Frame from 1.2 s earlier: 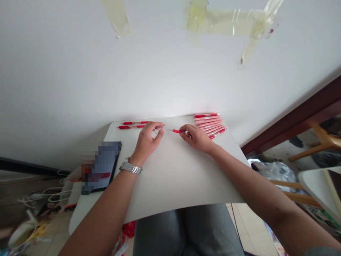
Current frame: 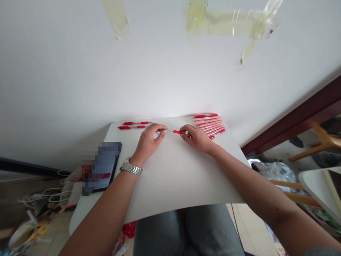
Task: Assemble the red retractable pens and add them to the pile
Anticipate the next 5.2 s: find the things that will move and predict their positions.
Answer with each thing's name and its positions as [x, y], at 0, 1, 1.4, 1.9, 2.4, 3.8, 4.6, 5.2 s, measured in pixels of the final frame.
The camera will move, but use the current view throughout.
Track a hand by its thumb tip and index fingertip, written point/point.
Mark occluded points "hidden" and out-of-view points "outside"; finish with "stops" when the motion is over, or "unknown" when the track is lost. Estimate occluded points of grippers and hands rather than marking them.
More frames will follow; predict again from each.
small metal pen spring: [168, 130] [157, 129] [156, 132] [157, 132] hidden hidden hidden hidden
red rubber pen grip: [177, 132] [178, 132] [178, 131] [178, 131] [178, 132] [175, 136] [171, 133] [154, 126]
left hand: [165, 130]/[167, 130] [155, 130]/[155, 130] [155, 132]/[157, 132] [156, 133]/[157, 133] [155, 134]/[158, 133] [172, 137]/[173, 135] [167, 134]/[167, 132] [153, 124]/[152, 123]

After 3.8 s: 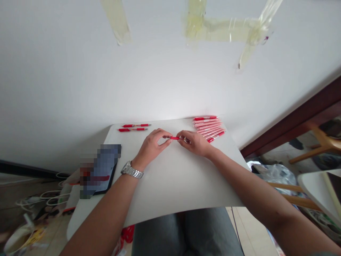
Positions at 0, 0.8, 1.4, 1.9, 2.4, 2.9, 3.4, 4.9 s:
red rubber pen grip: [174, 138] [170, 135] [154, 129] [150, 133] [152, 135] [153, 136] hidden hidden
left hand: [171, 140]/[172, 138] [167, 136]/[167, 134] [153, 127]/[151, 126] [150, 135]/[151, 130] [153, 133]/[152, 133] [151, 133]/[151, 132] [157, 130]/[158, 129] [172, 138]/[174, 132]

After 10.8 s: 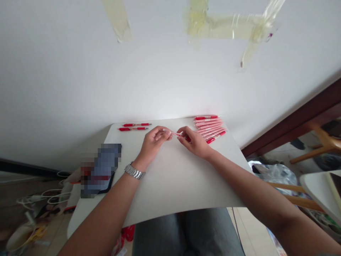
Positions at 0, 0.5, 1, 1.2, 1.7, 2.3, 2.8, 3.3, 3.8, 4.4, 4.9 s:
clear plastic pen barrel tube: [171, 132] [167, 129] [157, 127] [152, 125] [148, 131] [149, 133] [149, 133] hidden hidden hidden hidden
left hand: [171, 133]/[169, 133] [168, 131]/[167, 130] [159, 126]/[158, 124] [156, 126]/[154, 123] [152, 131]/[151, 127] [154, 134]/[152, 131] [152, 133]/[152, 131] [150, 129]/[151, 127] [160, 128]/[162, 126] [173, 139]/[173, 134] [174, 138]/[173, 136]

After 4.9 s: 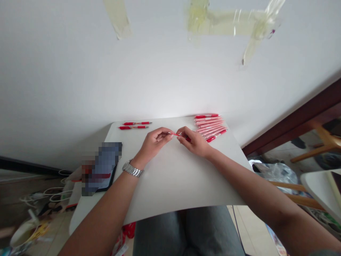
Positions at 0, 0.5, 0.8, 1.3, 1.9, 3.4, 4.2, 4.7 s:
red ink pen refill: [175, 134] [175, 134] [174, 133] [169, 130] [159, 127] [153, 131] stops
left hand: [174, 136]/[173, 135] [174, 136]/[174, 135] [173, 135]/[172, 134] [166, 129]/[164, 128] [156, 123]/[155, 124] [153, 131]/[150, 131] [161, 129]/[162, 127] [174, 140]/[175, 137]

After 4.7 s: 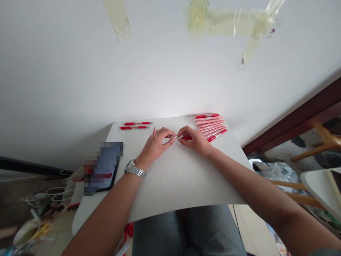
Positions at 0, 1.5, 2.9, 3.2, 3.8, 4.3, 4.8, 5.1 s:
small red pen plunger piece: hidden hidden [172, 136] [170, 136] [166, 135] [164, 136] stops
left hand: [174, 139]/[175, 137] [168, 134]/[169, 134] [170, 138]/[173, 135] [169, 139]/[172, 135] [165, 137]/[168, 136] [165, 137]/[168, 137] [167, 138]/[165, 139] [166, 136]/[163, 139]
right hand: [180, 141]/[180, 136] [184, 135]/[182, 134] stops

